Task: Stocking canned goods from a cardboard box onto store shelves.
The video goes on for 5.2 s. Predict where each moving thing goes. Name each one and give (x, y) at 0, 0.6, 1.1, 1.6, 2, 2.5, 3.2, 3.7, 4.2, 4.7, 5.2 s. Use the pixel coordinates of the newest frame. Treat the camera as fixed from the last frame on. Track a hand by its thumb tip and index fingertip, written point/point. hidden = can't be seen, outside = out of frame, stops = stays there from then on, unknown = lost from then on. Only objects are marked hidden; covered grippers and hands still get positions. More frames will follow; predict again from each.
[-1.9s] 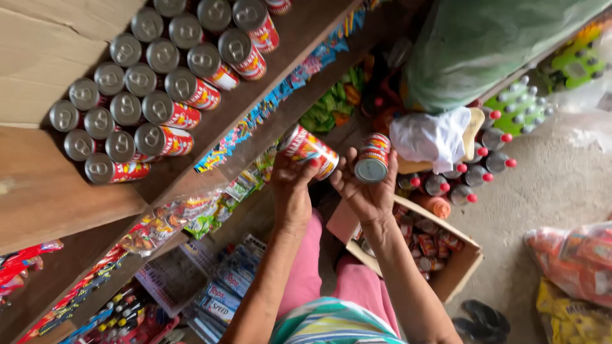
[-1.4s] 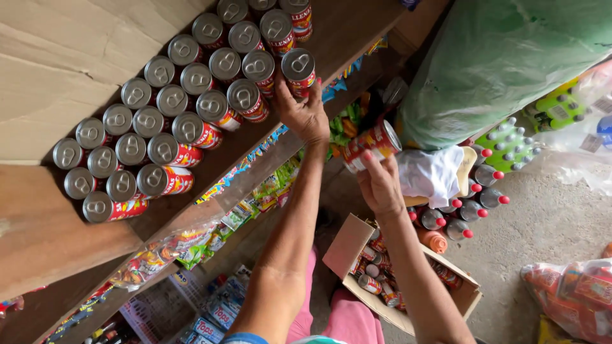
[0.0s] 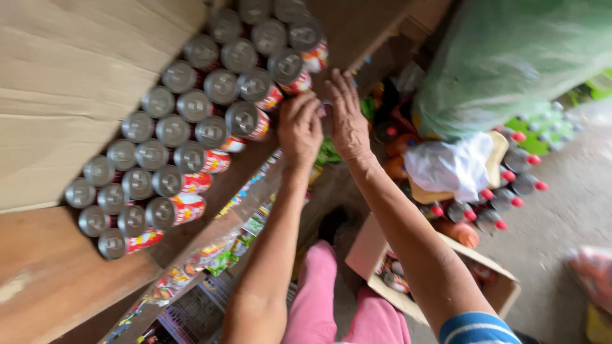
red sardine can: hidden hidden hidden hidden hidden (460, 269) (515, 325) outside outside (380, 265) (328, 148)
red sardine can: hidden hidden hidden hidden hidden (413, 263) (460, 296) (464, 303) (413, 304) (343, 238) (304, 151)
left hand: (310, 112)/(314, 99) (374, 261)/(375, 251) (390, 271)/(394, 261) (406, 252)/(413, 240) (402, 236)/(415, 228) (415, 272)/(410, 257) (455, 314)/(464, 285) (465, 320)/(464, 290) (416, 333)/(415, 297) (356, 260)/(347, 236) (316, 165)/(290, 142)
right hand: (326, 109)/(329, 81) (409, 307)/(419, 303) (422, 281)/(416, 285) (428, 270)/(442, 263) (428, 257)/(439, 247) (432, 277)/(438, 264) (459, 318)/(478, 297) (482, 336)/(508, 324) (430, 327)/(440, 298) (367, 265)/(374, 224) (319, 160)/(340, 120)

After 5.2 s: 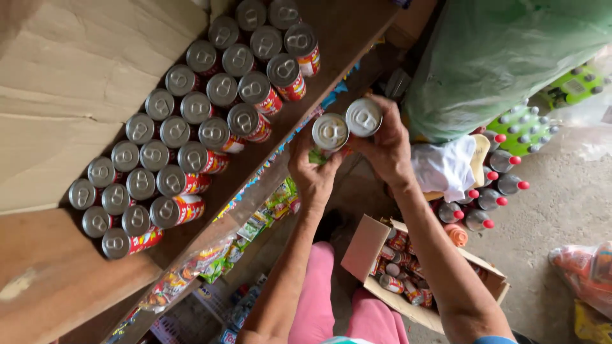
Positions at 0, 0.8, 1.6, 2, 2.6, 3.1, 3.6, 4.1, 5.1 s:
red sardine can: (363, 119) outside outside stops
red sardine can: (330, 134) (311, 123) (324, 101) (318, 9) (300, 19) stops
left hand: (341, 148)/(316, 125) (330, 136)/(310, 115) (329, 114)/(303, 89) (314, 131)/(318, 116) (304, 142)/(306, 130) (260, 133)/(240, 146) (402, 255)/(415, 239) (386, 221)/(395, 211) (414, 251)/(411, 239)
right hand: (345, 142)/(365, 100) (293, 10)/outside (326, 123)/(323, 89) (314, 30)/(322, 4) (333, 84)/(350, 56) (394, 257)/(400, 250) (412, 270)/(423, 263) (412, 267)/(423, 257) (455, 274)/(443, 263)

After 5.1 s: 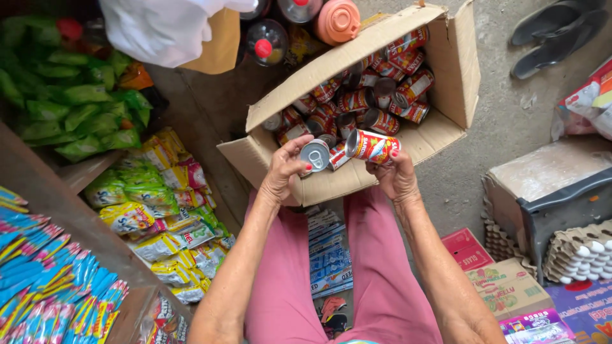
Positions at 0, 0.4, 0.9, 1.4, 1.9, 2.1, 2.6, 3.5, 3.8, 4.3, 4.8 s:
red sardine can: (315, 156) (303, 190) (280, 248) (137, 307) outside outside outside outside outside outside outside
red sardine can: (373, 147) (360, 195) outside outside outside outside outside outside outside stops
left hand: (309, 166)/(312, 140) (284, 192)/(310, 165) (246, 229)/(287, 217) (145, 327)/(174, 274) outside outside outside outside outside outside outside
right hand: (394, 150)/(377, 140) (385, 189)/(375, 165) (296, 319)/(316, 264) (229, 287)/(223, 250) outside outside outside outside outside outside outside

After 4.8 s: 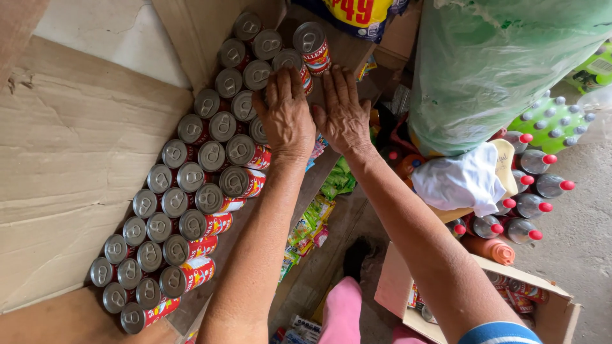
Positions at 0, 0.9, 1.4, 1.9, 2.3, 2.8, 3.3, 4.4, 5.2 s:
red sardine can: hidden hidden hidden hidden hidden (480, 302) (489, 307) (464, 339) (382, 266)
red sardine can: hidden hidden hidden hidden hidden (491, 245) (470, 272) outside (347, 270)
left hand: (302, 100)/(289, 66) (405, 214)/(409, 187) (418, 292)/(425, 280) (471, 265)/(481, 244) (485, 255)/(473, 241) (485, 255)/(468, 252) (466, 267)/(467, 276) outside/(430, 329) (357, 295)/(337, 253)
right hand: (313, 110)/(327, 73) (422, 260)/(440, 246) (458, 286)/(474, 275) (454, 283)/(459, 273) (446, 287)/(454, 275) (468, 303)/(490, 299) (481, 310)/(501, 303) outside/(444, 313) (366, 291)/(366, 247)

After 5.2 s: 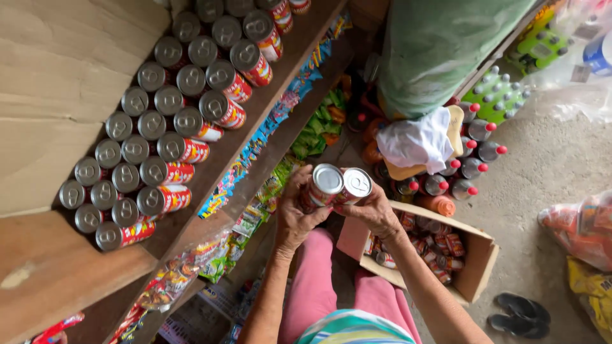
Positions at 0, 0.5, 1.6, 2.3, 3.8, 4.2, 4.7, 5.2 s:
red sardine can: (353, 186) (338, 52) outside outside hidden hidden hidden hidden
red sardine can: (321, 187) (283, 148) (256, 90) outside hidden hidden hidden hidden
open cardboard box: (421, 248) (421, 248) (421, 248) (421, 248) (421, 248) (421, 248) (421, 248) (424, 208)
left hand: (330, 209)/(313, 173) (287, 160)/(268, 134) (253, 105)/(235, 74) outside (322, 16)/outside (418, 129)/(412, 122) (395, 234)/(402, 204) (370, 223)/(362, 207)
right hand: (338, 210)/(339, 175) (321, 69)/(341, 44) (306, 13)/outside (295, 28)/outside (288, 65)/(305, 32) (405, 216)/(410, 215) (441, 240)/(454, 239) (442, 206)/(467, 205)

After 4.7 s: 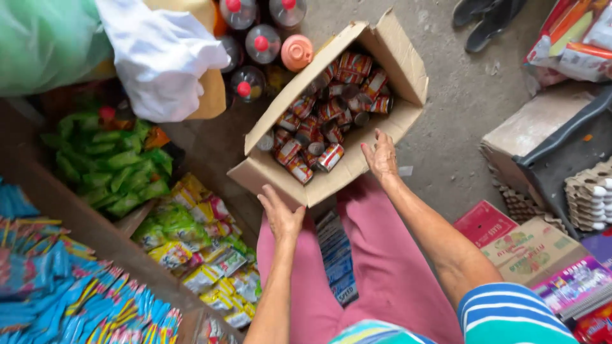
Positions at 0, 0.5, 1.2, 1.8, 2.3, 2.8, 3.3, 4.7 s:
red sardine can: hidden hidden hidden hidden (324, 154) (262, 236) (236, 296) outside
red sardine can: hidden hidden hidden hidden (355, 153) (296, 231) (283, 259) (34, 340)
open cardboard box: (333, 110) (329, 122) (329, 125) (327, 144) stops
left hand: (302, 203)/(270, 181) (287, 201)/(265, 196) (291, 201)/(271, 199) (339, 104)/(342, 91) (330, 160)/(320, 135) (284, 251)/(262, 223) (231, 314)/(245, 280) outside/(49, 338)
right hand: (364, 145)/(377, 129) (342, 102)/(365, 70) (354, 95)/(366, 76) (338, 119)/(350, 93) (341, 166)/(358, 139) (291, 247)/(295, 203) (275, 265)/(274, 225) outside/(11, 319)

